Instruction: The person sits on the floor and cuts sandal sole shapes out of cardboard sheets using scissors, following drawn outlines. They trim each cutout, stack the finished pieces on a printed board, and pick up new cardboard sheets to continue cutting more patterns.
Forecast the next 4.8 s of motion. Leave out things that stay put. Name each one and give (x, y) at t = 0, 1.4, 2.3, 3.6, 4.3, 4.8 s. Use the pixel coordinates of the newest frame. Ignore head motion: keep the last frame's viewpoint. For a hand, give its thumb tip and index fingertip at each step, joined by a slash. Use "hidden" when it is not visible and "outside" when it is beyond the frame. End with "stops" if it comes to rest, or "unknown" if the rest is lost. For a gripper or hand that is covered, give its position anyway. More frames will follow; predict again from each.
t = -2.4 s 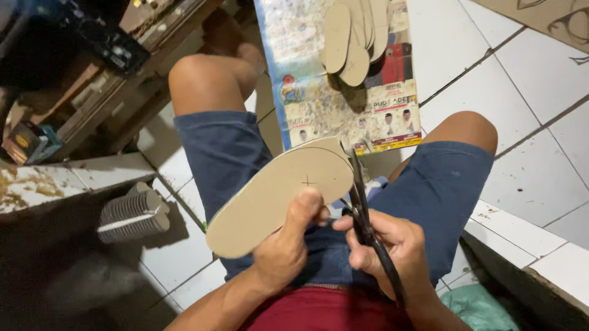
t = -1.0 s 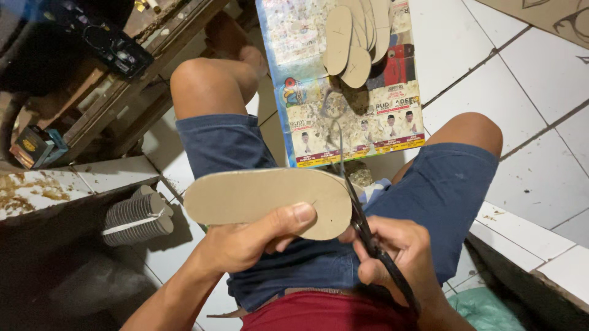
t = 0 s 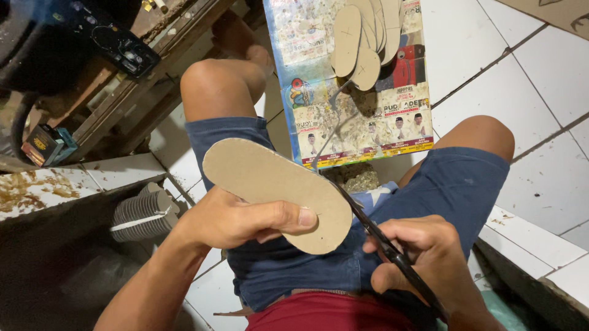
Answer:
black scissors: (382, 241) (384, 229) (413, 192) (396, 204) (398, 211) (404, 174)
cardboard sole cutout: (278, 193) (338, 202) (369, 194) (332, 194) (338, 202) (339, 52)
left hand: (306, 215)/(316, 208) (325, 196)/(338, 181) (346, 204)/(337, 152) (351, 214)/(349, 182) (339, 219)/(344, 189) (360, 69)/(322, 25)
right hand: (366, 287)/(377, 252) (352, 227)/(358, 215) (388, 204)/(377, 195) (372, 232)/(375, 196) (373, 240)/(404, 217) (388, 172)/(389, 188)

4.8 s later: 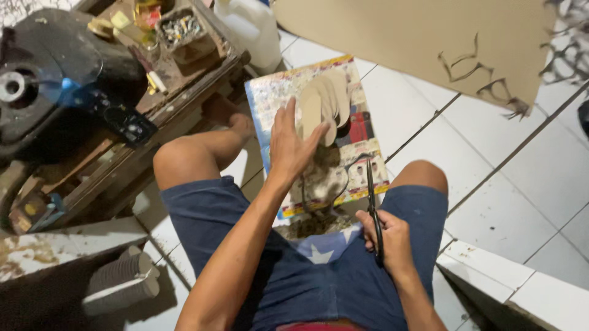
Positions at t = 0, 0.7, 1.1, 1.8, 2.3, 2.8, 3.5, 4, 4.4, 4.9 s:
black scissors: (374, 213) (370, 206) (436, 220) (394, 192) (373, 191) (362, 193) (314, 197) (297, 166) (309, 181) (318, 166)
thin cardboard offcut strip: (322, 195) (305, 180) hidden hidden hidden hidden hidden hidden hidden hidden
left hand: (324, 129)/(291, 100) (314, 206)/(308, 204) (588, 137)/outside (311, 113)/(308, 102) (280, 120)/(277, 115) (269, 124)/(265, 122) (234, 194)/(231, 175) (138, 264)/(105, 255) outside outside
right hand: (360, 213)/(364, 228) (359, 201)/(356, 210) (442, 203)/(414, 196) (387, 181)/(372, 187) (357, 184)/(353, 194) (346, 186)/(344, 190) (303, 214)/(311, 199) (293, 184)/(291, 175) (299, 196)/(297, 189) (312, 188)/(313, 187)

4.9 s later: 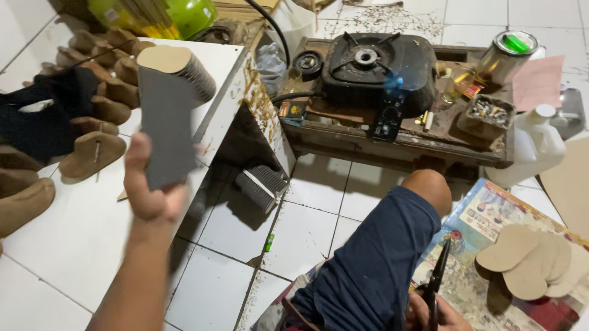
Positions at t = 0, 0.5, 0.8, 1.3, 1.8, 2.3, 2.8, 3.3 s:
black scissors: (434, 285) outside outside outside outside outside outside outside
cardboard sheet with two sole outlines: (168, 127) (436, 323) (432, 302) (480, 252) (474, 270) (468, 276) (458, 296) (448, 295)
left hand: (151, 137)/(173, 115) outside/(412, 283) (403, 275)/(397, 294) (430, 279)/(427, 293) (420, 292)/(409, 308) (418, 293)/(406, 305) (409, 306)/(402, 322) (407, 293)/(394, 307)
right hand: (408, 289)/(408, 289) outside outside outside/(390, 326) outside outside outside outside

